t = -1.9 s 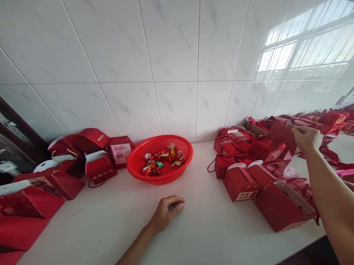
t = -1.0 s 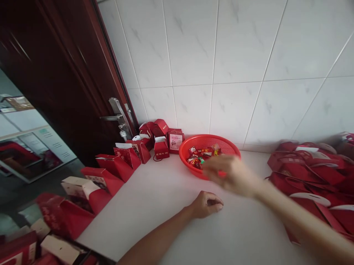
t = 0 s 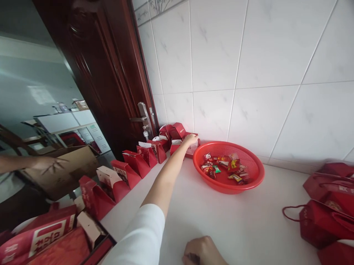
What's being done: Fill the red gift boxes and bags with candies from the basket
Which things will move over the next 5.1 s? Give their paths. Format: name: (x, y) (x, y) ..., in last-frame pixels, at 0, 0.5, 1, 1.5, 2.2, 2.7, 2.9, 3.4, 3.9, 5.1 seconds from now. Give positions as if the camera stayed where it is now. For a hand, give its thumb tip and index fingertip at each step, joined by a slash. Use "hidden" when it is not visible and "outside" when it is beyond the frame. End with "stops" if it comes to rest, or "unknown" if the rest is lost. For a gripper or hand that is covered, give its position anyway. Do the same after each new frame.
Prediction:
red gift bag with pink wedding picture: (192, 146) (191, 146) (190, 135) (195, 178) (216, 212) (222, 211) (221, 215) (218, 215) stops
left hand: (200, 137)/(198, 136) (194, 139)/(192, 137) (175, 127)/(181, 126) (195, 149)/(198, 150) (216, 182)/(223, 191) (215, 187)/(215, 195) (213, 167)/(215, 170) (211, 181)/(215, 172) (239, 161)/(239, 158) (226, 162)/(236, 160)
right hand: (186, 262)/outside (187, 261)/outside (188, 260)/outside (190, 229)/(193, 238) (235, 201)/(233, 203) (234, 198)/(234, 203) (234, 198)/(234, 204) (234, 201)/(233, 206) (232, 203)/(230, 206) (231, 203)/(230, 207)

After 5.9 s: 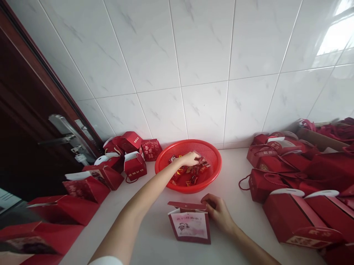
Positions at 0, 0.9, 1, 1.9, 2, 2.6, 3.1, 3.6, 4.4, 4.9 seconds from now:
right hand: (202, 202)/(202, 206) (215, 142)/(214, 145) (211, 144)/(212, 147) (210, 148)/(211, 150) (210, 148)/(211, 150) stops

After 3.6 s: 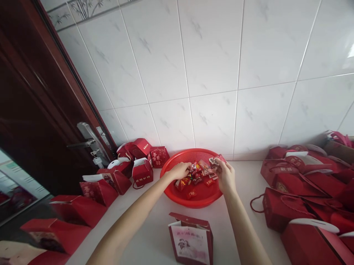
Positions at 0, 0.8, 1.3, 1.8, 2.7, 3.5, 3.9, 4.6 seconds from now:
bunch of red and yellow candy packets: (216, 161) (216, 163) (215, 163) (215, 163) (215, 162) (210, 164) (209, 162) (213, 160)
left hand: (186, 171)/(191, 172) (183, 183)/(187, 182) (185, 176)/(184, 173) (189, 187)/(185, 180) (197, 161)/(190, 164) unknown
right hand: (215, 158)/(216, 161) (215, 159)/(217, 163) (215, 159)/(215, 161) (215, 159)/(216, 162) (214, 158)/(213, 162) (207, 160)/(207, 164) (208, 160)/(208, 163) (214, 158)/(215, 162)

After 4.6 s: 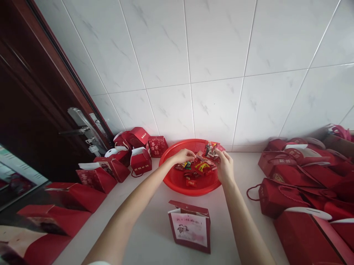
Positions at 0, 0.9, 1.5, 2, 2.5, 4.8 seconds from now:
left hand: (195, 159)/(196, 160) (187, 151)/(186, 150) (197, 159)/(197, 156) (199, 163)/(203, 159) (195, 148)/(201, 149) (198, 160)/(202, 159)

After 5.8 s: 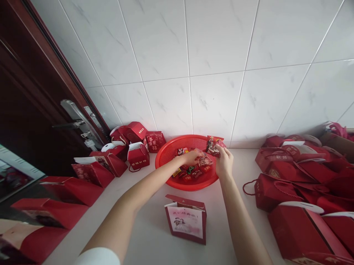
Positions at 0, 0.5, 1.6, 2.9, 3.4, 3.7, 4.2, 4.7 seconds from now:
left hand: (198, 162)/(202, 162) (183, 166)/(182, 165) (184, 174)/(181, 174) (186, 170)/(182, 169) (184, 162)/(190, 159) (184, 158)/(191, 155) (191, 165)/(192, 169) (189, 184)/(185, 176)

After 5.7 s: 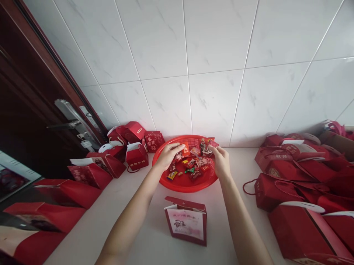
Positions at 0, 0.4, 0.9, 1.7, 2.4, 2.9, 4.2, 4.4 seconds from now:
red gift bag with pink wedding picture: (186, 222) (186, 222) (186, 222) (186, 222) (188, 227) (198, 215) (199, 204) (201, 204)
bunch of red and yellow candy packets: (208, 146) (198, 147) (192, 165) (193, 183) (206, 172) (200, 175) (216, 182) (216, 176)
small bunch of orange and red wrapped candies: (183, 152) (180, 156) (162, 176) (175, 196) (160, 212) (175, 193) (181, 204) (181, 204)
left hand: (185, 146)/(182, 153) (181, 149)/(178, 159) (161, 171)/(156, 185) (180, 192)/(184, 195) (178, 217)/(178, 223) (190, 198)/(188, 201) (190, 214)/(205, 194) (190, 213)/(205, 194)
right hand: (208, 145)/(207, 149) (197, 147)/(196, 151) (193, 171)/(194, 175) (185, 194)/(192, 196) (203, 176)/(203, 174) (195, 185)/(196, 183) (216, 199)/(217, 191) (214, 185)/(216, 179)

